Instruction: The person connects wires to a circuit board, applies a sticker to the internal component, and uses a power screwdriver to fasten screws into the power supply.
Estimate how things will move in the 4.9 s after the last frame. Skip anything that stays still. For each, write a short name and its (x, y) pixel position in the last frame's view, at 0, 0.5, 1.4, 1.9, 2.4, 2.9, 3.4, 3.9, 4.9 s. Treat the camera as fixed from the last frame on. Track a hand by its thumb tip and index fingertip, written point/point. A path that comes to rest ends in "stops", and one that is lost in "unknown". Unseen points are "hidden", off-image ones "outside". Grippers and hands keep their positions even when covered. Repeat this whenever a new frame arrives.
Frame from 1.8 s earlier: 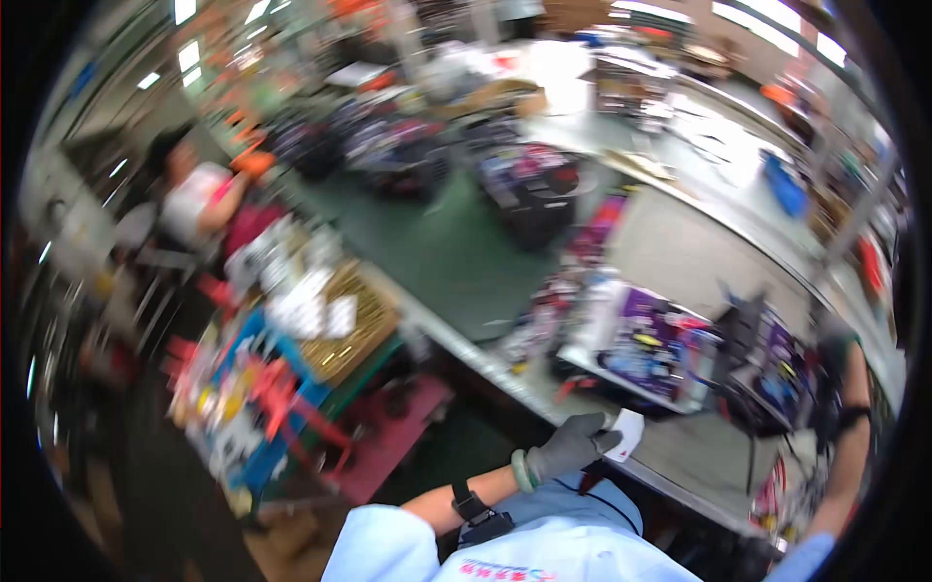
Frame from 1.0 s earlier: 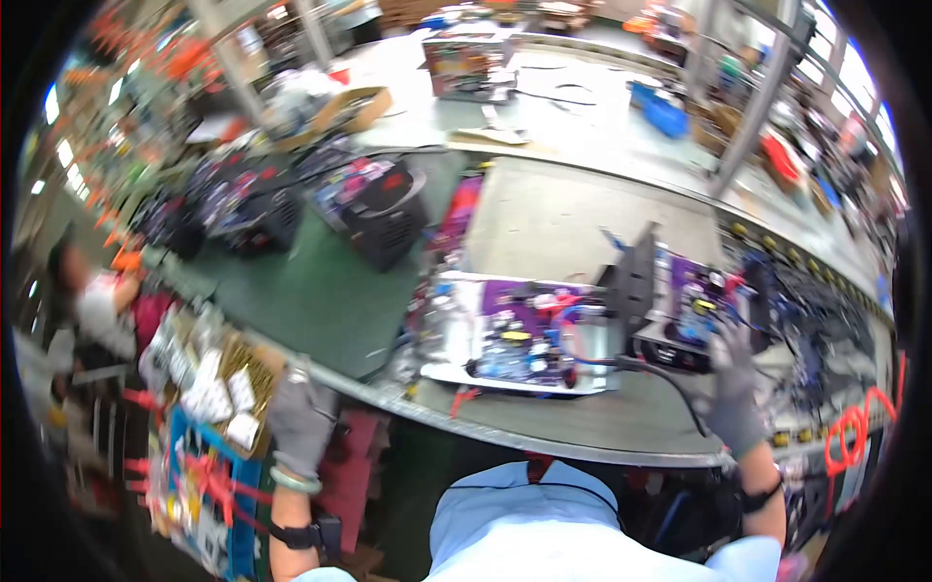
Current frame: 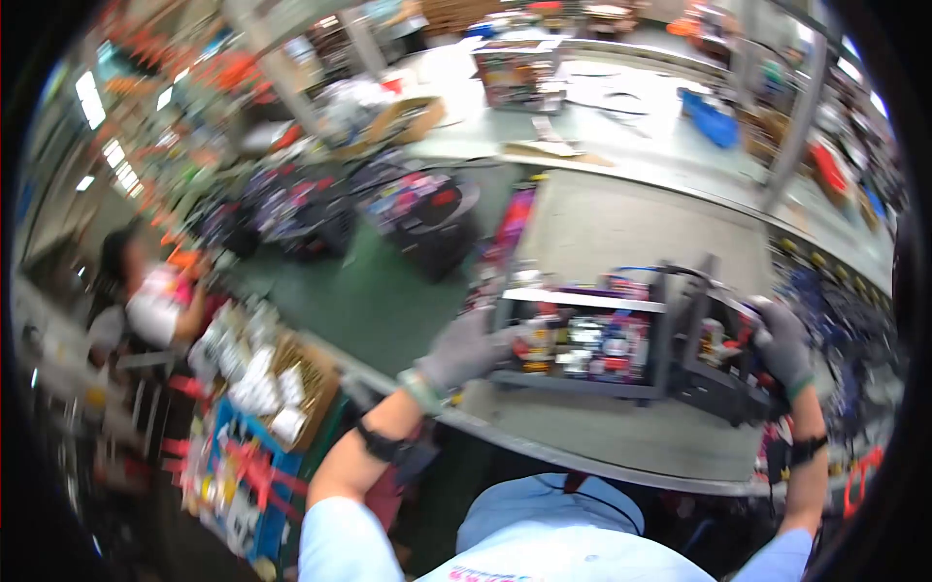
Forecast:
open black power supply chassis: (728, 354) (719, 370) stops
silver pneumatic screwdriver: hidden hidden hidden hidden (684, 423) (619, 441) (636, 426) (641, 442) (723, 461)
left hand: (525, 335)/(515, 324) (312, 379)/(306, 367) (313, 382)/(311, 377) (278, 370)/(283, 368) (277, 374)/(284, 371) (449, 410)/(465, 406) (519, 396)/(543, 410) (535, 380)/(560, 399) (574, 378)/(620, 418)
right hand: (761, 325)/(759, 304) (811, 322)/(814, 293) (821, 429)/(843, 390) (770, 449)/(790, 411) (684, 404)/(690, 380) (587, 457)/(593, 418) (602, 436)/(628, 354) (640, 455)/(645, 383) (700, 481)/(735, 385)

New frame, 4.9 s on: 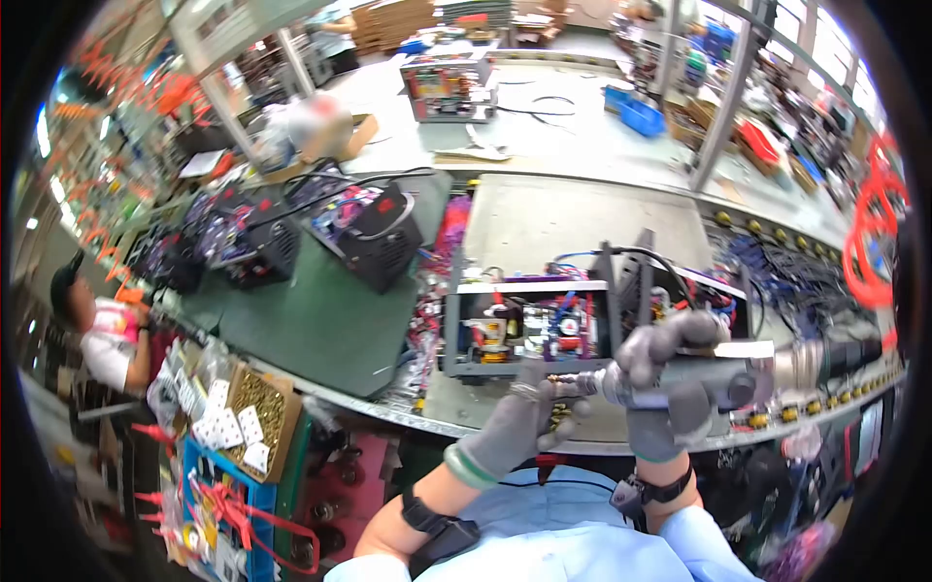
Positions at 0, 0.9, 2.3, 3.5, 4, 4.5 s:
silver pneumatic screwdriver: (706, 381) (740, 368) (638, 259) (547, 222) (555, 206) (521, 219)
brass screw: (533, 388) (598, 396) hidden hidden hidden hidden
left hand: (539, 353)/(590, 386) (493, 321)/(484, 319) (511, 320)/(511, 315) (503, 316)/(492, 316) (498, 313)/(488, 314) (498, 304)/(490, 306)
right hand: (691, 402)/(697, 315) (701, 404)/(703, 316) (585, 254)/(602, 223) (502, 244)/(515, 219) (509, 232)/(522, 215) (493, 248)/(501, 226)

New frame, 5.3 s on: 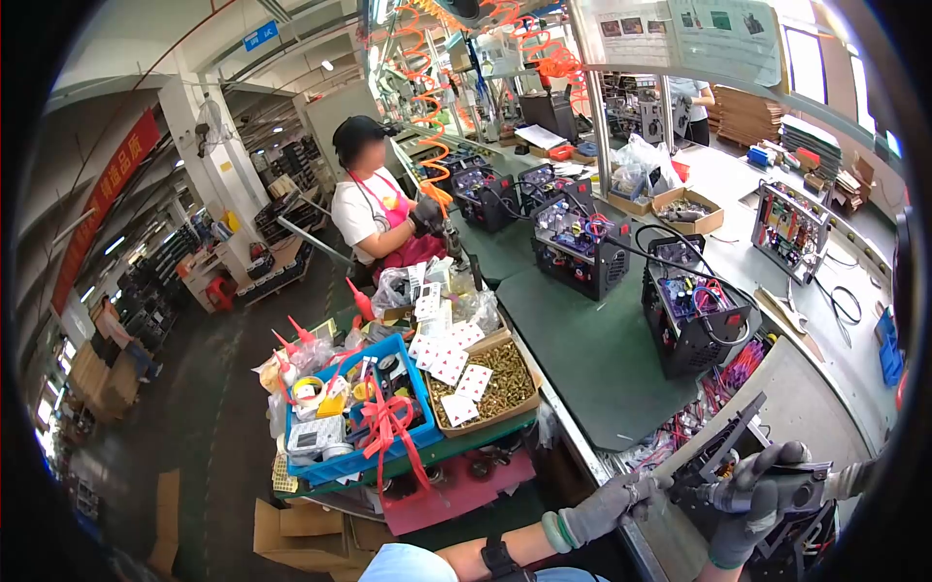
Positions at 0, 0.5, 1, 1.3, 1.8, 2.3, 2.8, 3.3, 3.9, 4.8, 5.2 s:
silver pneumatic screwdriver: (786, 489) (784, 503) (795, 517) hidden hidden hidden hidden (804, 518) (773, 486) hidden hidden
left hand: (656, 476)/(669, 483) (669, 469)/(687, 483) (696, 483)/(713, 494) (726, 496)/(728, 468) (747, 476)/(742, 471) (708, 486)/(705, 484) (702, 486)/(700, 481) (706, 495)/(704, 489) (714, 491)/(717, 478) unknown
right hand: (764, 487)/(789, 439) (765, 500)/(796, 446) (799, 504)/(823, 459) unknown

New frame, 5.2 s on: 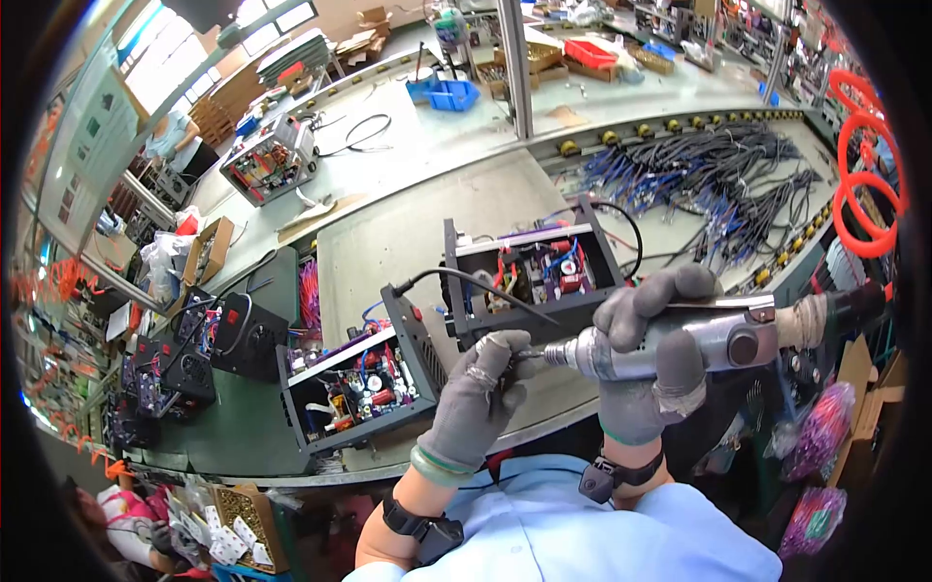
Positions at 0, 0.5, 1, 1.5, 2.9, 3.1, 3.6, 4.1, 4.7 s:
silver pneumatic screwdriver: (714, 340) (694, 365) (763, 307) (745, 300) (553, 196) (561, 185) (502, 319) (504, 322) (568, 351)
brass screw: (518, 354) (520, 339) (588, 307) (574, 324) hidden hidden hidden hidden hidden
left hand: (491, 337)/(521, 336) (494, 323)/(530, 335) (531, 275)/(484, 277) (478, 297)/(477, 296) (495, 266)/(500, 260) (416, 275)/(417, 245) (398, 351)/(428, 356) (382, 347)/(422, 362) (430, 333)/(467, 343)
right hand: (683, 349)/(685, 260) (652, 415)/(666, 301) (743, 312)/(739, 237) (713, 299)/(719, 238) (506, 222)/(510, 193) (517, 215)/(521, 197) (516, 307)/(497, 234) (517, 318)/(504, 234) (575, 361)/(590, 253)

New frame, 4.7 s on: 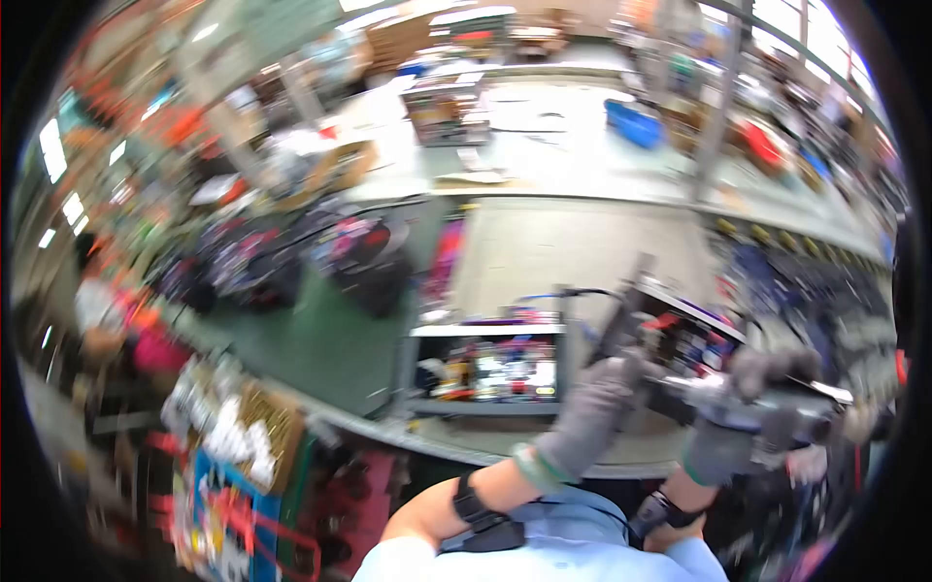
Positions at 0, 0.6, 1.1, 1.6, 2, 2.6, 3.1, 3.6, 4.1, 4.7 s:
silver pneumatic screwdriver: (772, 407) (853, 427) (851, 416) (824, 384) (779, 363) (783, 355) (729, 348) (731, 331) (844, 356) (768, 363)
left hand: (633, 351)/(654, 373) (669, 328)/(660, 309) (657, 324)/(653, 319) (657, 364)/(652, 365) (657, 360)/(651, 361) (654, 359)/(653, 359) (676, 383)/(688, 370) (668, 364)/(681, 348) (724, 336)/(709, 302) (719, 353)/(708, 327)
right hand: (779, 415)/(807, 344) (848, 440)/(869, 377) (839, 416)/(853, 367) (804, 392)/(817, 339) (758, 358)/(764, 325) (741, 360)/(766, 323) (693, 346)/(709, 313) (699, 332)/(712, 303) (836, 362)/(832, 324) (779, 354)/(760, 333)

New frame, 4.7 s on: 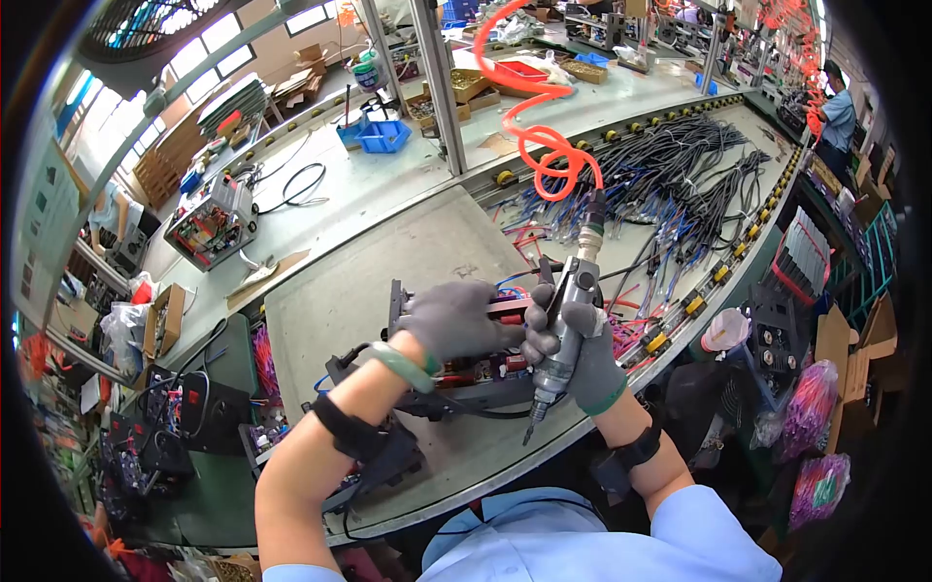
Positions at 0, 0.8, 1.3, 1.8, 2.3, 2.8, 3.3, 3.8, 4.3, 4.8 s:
open black power supply chassis: (344, 436) (344, 436) (344, 436) (332, 453) (335, 446) (339, 459) (318, 459) stops
open black power supply chassis: (478, 349) (485, 345) (461, 360) stops
silver pneumatic screwdriver: (568, 320) (560, 323) (457, 397) (323, 430) (321, 429) (317, 447) stops
left hand: (509, 337)/(488, 314) (484, 315)/(471, 296) (290, 449)/(266, 434) (304, 440)/(292, 421) (313, 439)/(299, 422) (312, 451)/(296, 432) (192, 522)/(188, 505) (238, 497)/(208, 473) (311, 428)/(304, 408) (232, 529)/(228, 523)
right hand: (574, 306)/(541, 294) (570, 293)/(538, 283) (475, 391)/(416, 367) (315, 439)/(298, 424) (317, 428)/(302, 417) (302, 445)/(295, 424) (309, 440)/(294, 424) (312, 437)/(295, 423) (309, 439)/(298, 418) (305, 441)/(293, 418)

